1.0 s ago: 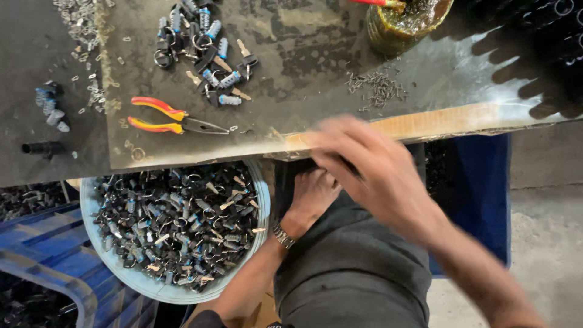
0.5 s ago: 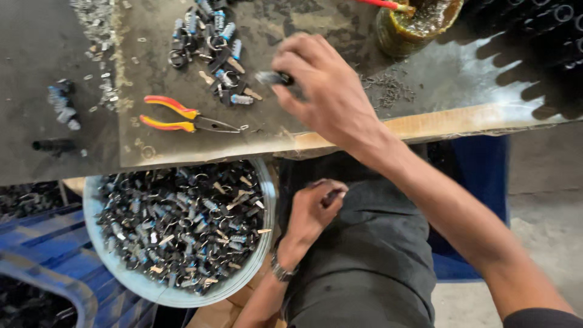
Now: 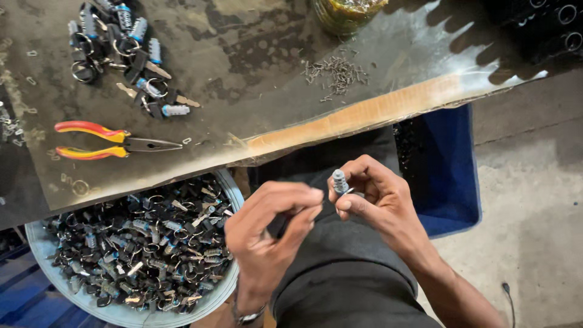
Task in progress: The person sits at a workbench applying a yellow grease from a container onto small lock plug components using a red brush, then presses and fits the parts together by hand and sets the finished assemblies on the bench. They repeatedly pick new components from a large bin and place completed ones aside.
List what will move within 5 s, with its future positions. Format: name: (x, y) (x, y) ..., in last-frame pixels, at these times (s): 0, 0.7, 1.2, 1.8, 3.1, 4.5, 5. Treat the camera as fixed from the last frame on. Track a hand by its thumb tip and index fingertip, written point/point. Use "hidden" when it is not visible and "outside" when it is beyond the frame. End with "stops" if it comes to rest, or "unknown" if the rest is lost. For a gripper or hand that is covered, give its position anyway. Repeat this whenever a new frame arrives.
grey lock plug with keys: (342, 184) (343, 186) (349, 186) (355, 179) (348, 164) hidden hidden
red grease brush: outside outside outside outside (263, 144) outside hidden
left hand: (315, 202)/(310, 193) (331, 186)/(327, 178) (342, 192)/(332, 182) (267, 1)/outside (241, 151)/(240, 144) (256, 70)/(244, 79) (290, 174)/(288, 168)
right hand: (339, 198)/(339, 184) (333, 207)/(342, 190) (337, 205)/(350, 186) (349, 194)/(354, 184) (344, 179)/(347, 172) (425, 165)/(443, 149) (351, 196)/(354, 186)

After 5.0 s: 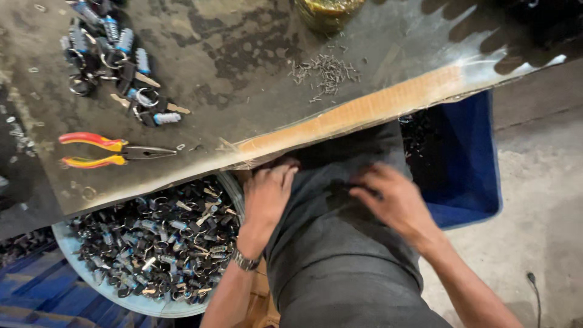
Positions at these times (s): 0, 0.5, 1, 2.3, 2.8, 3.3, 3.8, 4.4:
grey lock plug with keys: (165, 118) (165, 118) (165, 118) (356, 196) (356, 196) (363, 191) (359, 191) (358, 191)
left hand: (294, 169)/(293, 164) (319, 139)/(316, 126) (304, 156)/(299, 146) (319, 205)/(319, 198) (343, 200)/(342, 192) (345, 192)/(344, 186) (348, 193)/(348, 187) (346, 196)/(345, 191)
right hand: (356, 191)/(359, 180) (347, 204)/(343, 192) (186, 137)/(181, 119) (361, 191)/(349, 194) (365, 199)/(363, 194) (377, 178)/(360, 189) (371, 182)/(355, 189) (370, 185)/(358, 188)

